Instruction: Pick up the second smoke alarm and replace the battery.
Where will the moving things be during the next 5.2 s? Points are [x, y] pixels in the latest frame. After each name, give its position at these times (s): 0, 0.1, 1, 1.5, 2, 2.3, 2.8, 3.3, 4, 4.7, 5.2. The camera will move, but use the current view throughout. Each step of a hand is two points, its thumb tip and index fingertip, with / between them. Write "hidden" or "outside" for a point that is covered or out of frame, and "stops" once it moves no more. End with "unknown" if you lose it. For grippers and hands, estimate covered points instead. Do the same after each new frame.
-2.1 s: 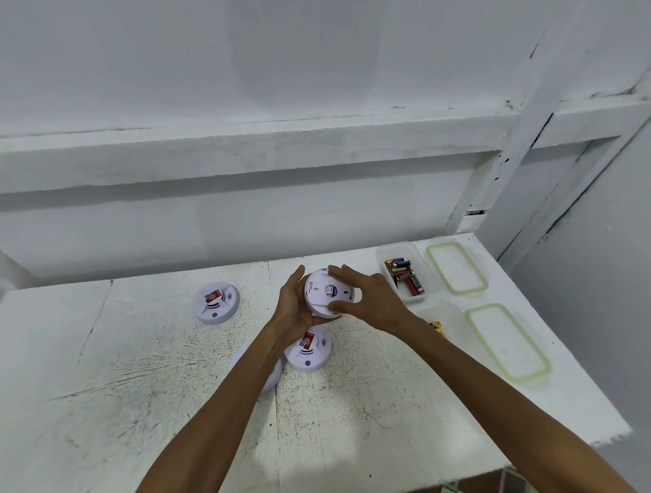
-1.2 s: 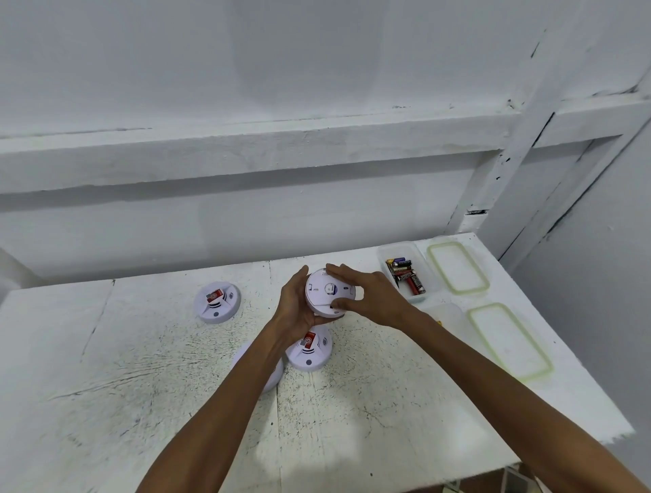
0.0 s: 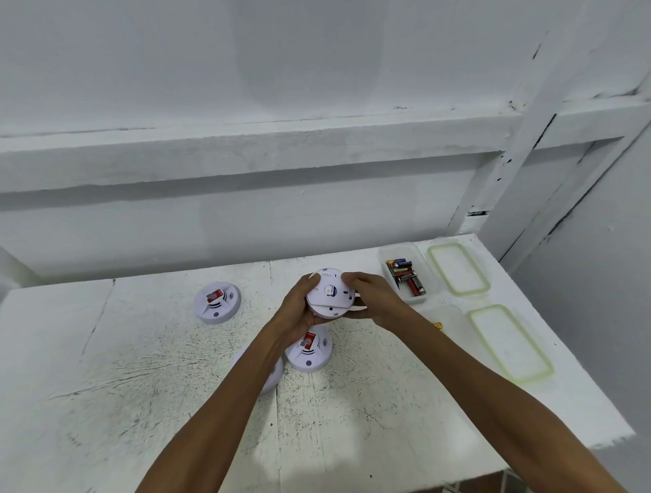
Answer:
round white smoke alarm: [330, 294] [330, 295] [332, 294] [324, 282] [326, 291] [321, 287] [316, 276] stops
left hand: [320, 277]/[327, 279] [318, 278]/[327, 279] [324, 288]/[326, 286] [321, 274]/[327, 274] [318, 287]/[320, 274] [313, 271]/[318, 275] [308, 281]/[305, 262] [308, 284]/[306, 266] [308, 285]/[305, 265] [304, 284]/[301, 264] [303, 285]/[299, 266]
right hand: [343, 277]/[338, 282] [343, 280]/[338, 282] [346, 287]/[342, 287] [340, 294]/[338, 277] [347, 273]/[339, 275] [337, 290]/[325, 279] [320, 292]/[325, 268] [322, 293]/[324, 262] [322, 296]/[325, 264] [321, 292]/[320, 264] [322, 297]/[319, 266]

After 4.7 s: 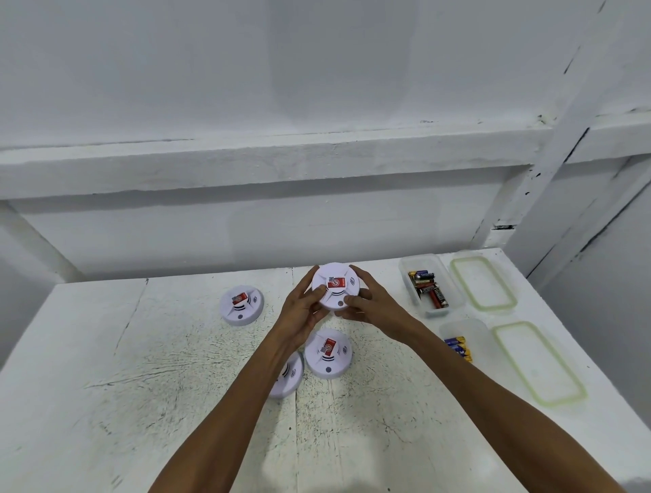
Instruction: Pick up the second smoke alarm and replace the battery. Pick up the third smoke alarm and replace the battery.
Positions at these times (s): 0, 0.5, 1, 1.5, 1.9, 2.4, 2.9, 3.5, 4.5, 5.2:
round white smoke alarm: [336, 286] [335, 287] [334, 288] [333, 289] [333, 290] [325, 293] [327, 293] [287, 293] [291, 296] [295, 298]
left hand: [326, 291]/[324, 271] [326, 292]/[322, 273] [324, 292]/[321, 273] [324, 292]/[321, 273] [324, 295]/[320, 276] [316, 294]/[312, 277] [318, 294]/[314, 277] [279, 294]/[279, 285] [283, 289]/[283, 279] [324, 274]/[330, 292]
right hand: [343, 300]/[343, 271] [344, 304]/[342, 273] [342, 304]/[342, 274] [344, 302]/[343, 274] [347, 288]/[344, 275] [340, 289]/[337, 275] [342, 288]/[340, 275] [306, 288]/[309, 281] [315, 287]/[314, 285] [360, 293]/[367, 284]

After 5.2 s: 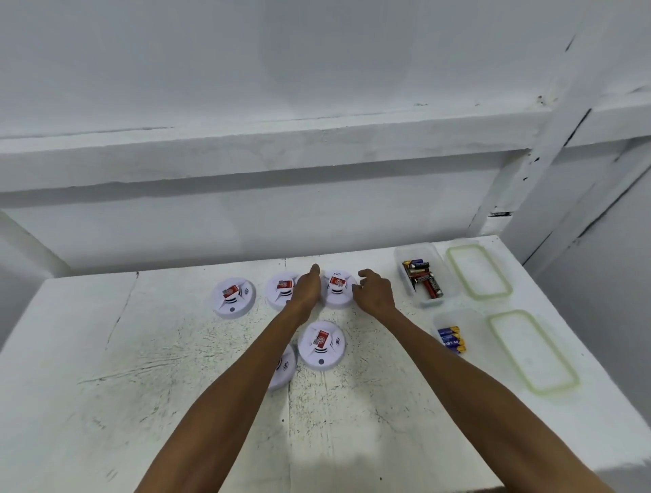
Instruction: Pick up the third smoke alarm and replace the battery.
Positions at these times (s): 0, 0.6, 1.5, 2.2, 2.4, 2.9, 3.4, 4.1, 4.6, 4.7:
round white smoke alarm: [338, 289] [342, 276] [346, 291] [345, 313] [340, 314] [338, 311] [341, 316] [340, 322] stops
white mounting plate: hidden hidden [347, 288] [347, 311] [342, 311] [340, 308] [343, 314] stops
left hand: [316, 266]/[323, 283] [324, 285]/[327, 257] [327, 289]/[337, 288] [334, 311]/[344, 306] [315, 303]/[341, 304] [319, 294]/[344, 296] [326, 298]/[350, 299] [324, 305]/[348, 303] [333, 298]/[352, 299] [326, 301]/[350, 300]
right hand: [353, 285]/[361, 276] [357, 280]/[351, 281] [361, 283]/[353, 287] [339, 328]/[361, 298] [335, 327]/[355, 296] [330, 318]/[350, 288] [334, 322]/[352, 292] [330, 332]/[346, 296] stops

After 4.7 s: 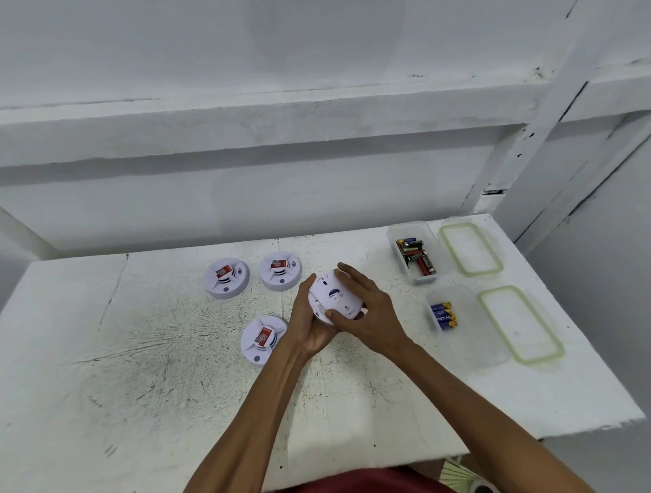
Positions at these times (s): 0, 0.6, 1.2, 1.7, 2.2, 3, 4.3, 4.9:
round white smoke alarm: [336, 298] [329, 285] [331, 289] [329, 291] [332, 294] [333, 297] [338, 289] [335, 295]
white mounting plate: [337, 294] [332, 281] [334, 287] [332, 290] [335, 293] [335, 293] [339, 285] [335, 290]
left hand: [321, 277]/[344, 276] [316, 267]/[335, 267] [319, 274]/[336, 272] [320, 280]/[338, 278] [322, 285]/[344, 282] [320, 283]/[344, 279] [322, 270]/[345, 269] [316, 277]/[342, 276]
right hand: [327, 309]/[340, 268] [328, 296]/[340, 262] [322, 302]/[342, 276] [321, 305]/[344, 283] [326, 311]/[347, 287] [323, 302]/[346, 284] [355, 270]/[347, 267] [334, 298]/[350, 285]

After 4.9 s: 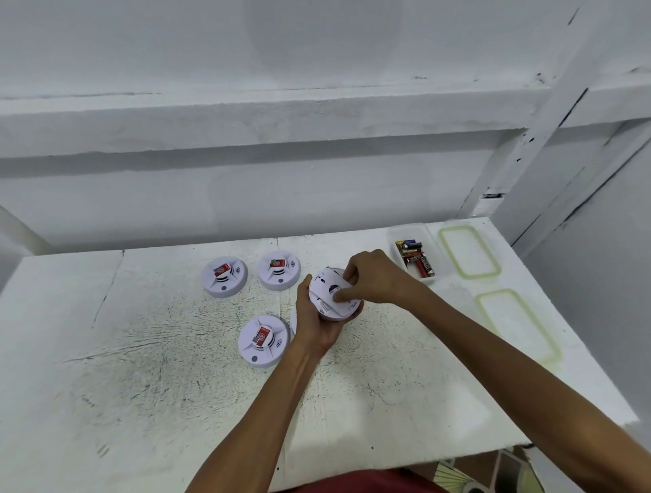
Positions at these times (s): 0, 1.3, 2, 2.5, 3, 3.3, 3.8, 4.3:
round white smoke alarm: [335, 295] [326, 294] [331, 299] [320, 297] [321, 294] [327, 284] [334, 287] [336, 288]
white mounting plate: [335, 290] [329, 289] [331, 287] [366, 279] [358, 296] hidden hidden hidden
blue and yellow AA battery: hidden hidden hidden [316, 289] [316, 288] [322, 279] [330, 286] [338, 288]
blue and yellow AA battery: hidden hidden hidden [311, 283] [311, 282] [315, 276] [323, 286] [330, 285]
left hand: [315, 277]/[342, 277] [317, 278]/[342, 278] [319, 280]/[342, 279] [301, 280]/[325, 279] [304, 279]/[328, 275] [311, 277]/[332, 271] [318, 273]/[340, 271] [329, 272]/[341, 269]
right hand: [334, 298]/[350, 286] [319, 300]/[339, 276] [333, 281]/[343, 274] [385, 282]/[376, 281] [357, 270]/[358, 266] [314, 296]/[334, 261] [327, 311]/[333, 270] [331, 311]/[339, 272]

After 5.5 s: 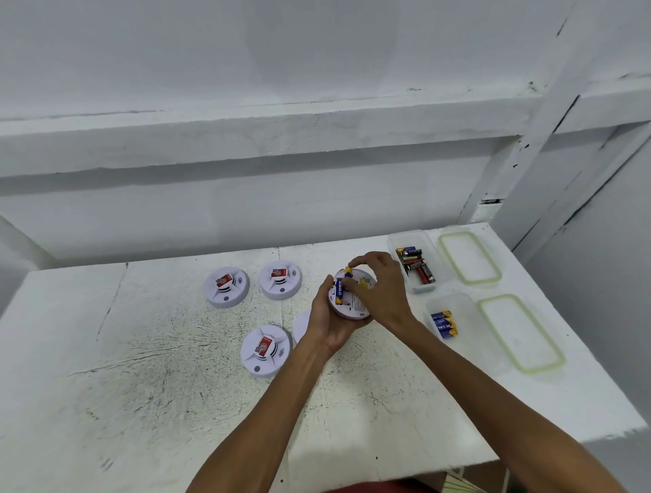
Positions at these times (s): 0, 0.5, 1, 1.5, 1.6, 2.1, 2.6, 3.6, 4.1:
round white smoke alarm: [350, 295] [377, 299] [400, 301] [393, 302] [393, 302] [381, 300] [380, 296] [380, 290] [382, 304]
blue and yellow AA battery: [347, 278] [438, 269] [455, 329] hidden hidden hidden hidden hidden hidden
blue and yellow AA battery: [339, 291] [363, 295] [386, 295] [378, 298] [378, 297] [373, 294] [372, 291] [371, 284] [411, 285]
left hand: [338, 277]/[358, 278] [363, 283]/[380, 283] [388, 282]/[405, 283] [381, 284]/[395, 285] [380, 284]/[395, 285] [371, 281]/[390, 284] [376, 292]/[394, 293] [368, 280]/[387, 284] [369, 286]/[391, 290]
right hand: [346, 279]/[352, 267] [428, 270]/[434, 267] [458, 331]/[465, 344] [456, 313]/[455, 320] [439, 297]/[437, 299] [379, 303]/[385, 289] [371, 304]/[369, 297] [366, 301]/[365, 298] [426, 280]/[420, 276]

